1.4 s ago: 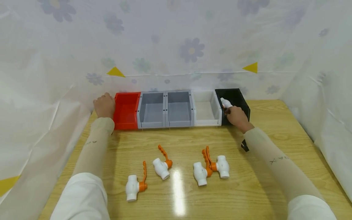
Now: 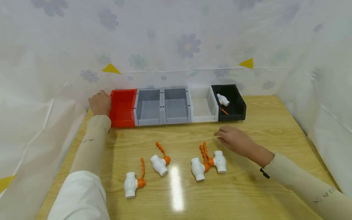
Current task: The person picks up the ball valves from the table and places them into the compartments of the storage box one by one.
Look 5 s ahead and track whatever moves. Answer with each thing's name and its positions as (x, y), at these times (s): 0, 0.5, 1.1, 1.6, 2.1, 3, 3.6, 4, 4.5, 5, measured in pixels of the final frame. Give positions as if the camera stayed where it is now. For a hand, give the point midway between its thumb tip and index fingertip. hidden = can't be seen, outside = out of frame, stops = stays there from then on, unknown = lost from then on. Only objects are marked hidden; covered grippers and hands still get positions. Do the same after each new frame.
white ball valve with orange handle: (218, 161) (218, 161) (218, 162) (220, 166) (220, 168) (221, 172) (221, 174) (219, 163) (216, 141) (210, 122)
right hand: (219, 138) (213, 147) (208, 150) (213, 155) (227, 156) (234, 168) (234, 175) (229, 168) (225, 149) (215, 130)

